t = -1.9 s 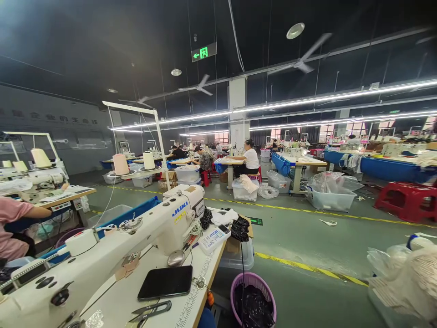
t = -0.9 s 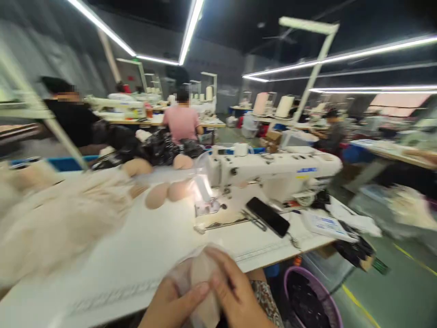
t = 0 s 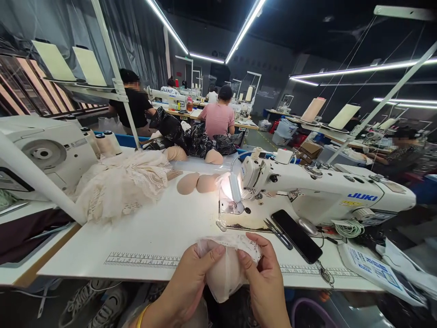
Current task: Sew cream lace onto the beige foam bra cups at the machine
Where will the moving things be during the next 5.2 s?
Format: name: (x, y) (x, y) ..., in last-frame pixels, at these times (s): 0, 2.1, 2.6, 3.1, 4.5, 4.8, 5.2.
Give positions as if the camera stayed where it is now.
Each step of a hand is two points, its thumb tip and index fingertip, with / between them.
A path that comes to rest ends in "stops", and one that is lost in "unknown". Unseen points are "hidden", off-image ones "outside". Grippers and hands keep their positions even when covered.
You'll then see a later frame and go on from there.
beige foam bra cup with cream lace: (227, 264) hidden (233, 244) (239, 229) (236, 216) (237, 214) (237, 210)

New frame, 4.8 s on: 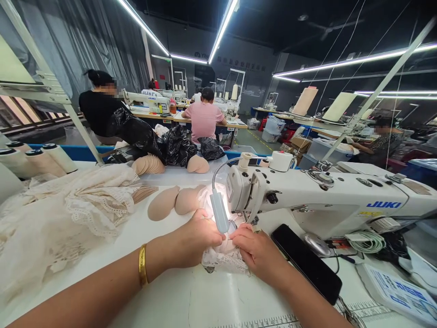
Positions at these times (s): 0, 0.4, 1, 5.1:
beige foam bra cup with cream lace: (224, 244) (224, 239) (223, 236) (224, 230)
left hand: (218, 250)/(222, 255) (219, 246)/(227, 247) (218, 249)/(226, 248) unknown
right hand: (254, 244)/(244, 253) (257, 235)/(246, 236) (256, 232)/(246, 232) (253, 231)/(252, 231)

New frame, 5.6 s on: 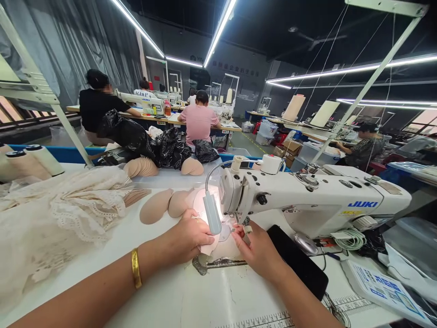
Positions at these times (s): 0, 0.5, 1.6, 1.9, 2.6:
beige foam bra cup with cream lace: (218, 237) (217, 235) (210, 227) (202, 211) hidden
right hand: (248, 233)/(245, 233) (244, 240)/(240, 240) (238, 242)/(232, 243) (238, 242)/(232, 242) (233, 236)/(231, 234)

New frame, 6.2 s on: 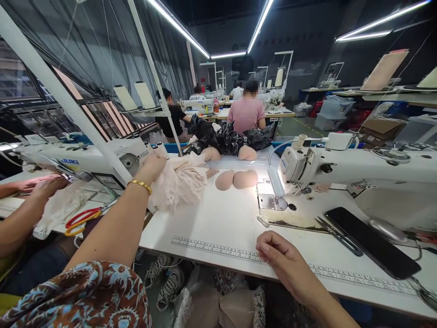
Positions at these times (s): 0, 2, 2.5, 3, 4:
cream lace piece: hidden (139, 103) (186, 170) (228, 231) (252, 223)
metal thread snips: (339, 236) (339, 236) (339, 236) (320, 220) (316, 227)
right hand: (270, 243)/(273, 256) (269, 250)/(271, 262) (296, 234)/(290, 233) (343, 232)/(337, 231) (328, 230)/(326, 229)

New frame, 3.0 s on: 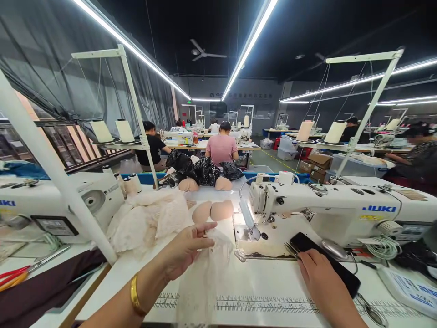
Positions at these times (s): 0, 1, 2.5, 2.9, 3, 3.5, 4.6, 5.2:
cream lace piece: (205, 278) (231, 263) (229, 276) (230, 279) (237, 276) (237, 278) (234, 238) (241, 248)
metal thread snips: (293, 251) (288, 260) (302, 261) (302, 261) (302, 261) (302, 261) (302, 261) hidden
right hand: (312, 261)/(308, 261) (298, 262)/(298, 261) unknown

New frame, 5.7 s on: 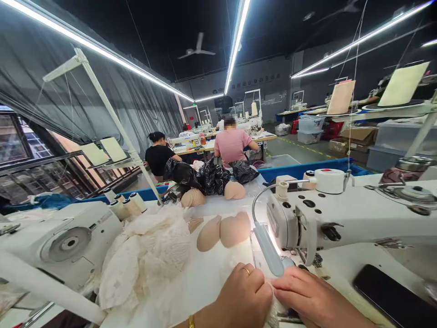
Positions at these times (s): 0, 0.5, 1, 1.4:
cream lace piece: (270, 305) (272, 300) (275, 292) (274, 293)
left hand: (276, 295)/(270, 304) (280, 295)/(277, 300) (281, 292)/(287, 298) (276, 289)/(279, 305)
right hand: (298, 303)/(277, 304) (306, 302)/(293, 306) (319, 306)/(302, 313) (316, 309)/(293, 310)

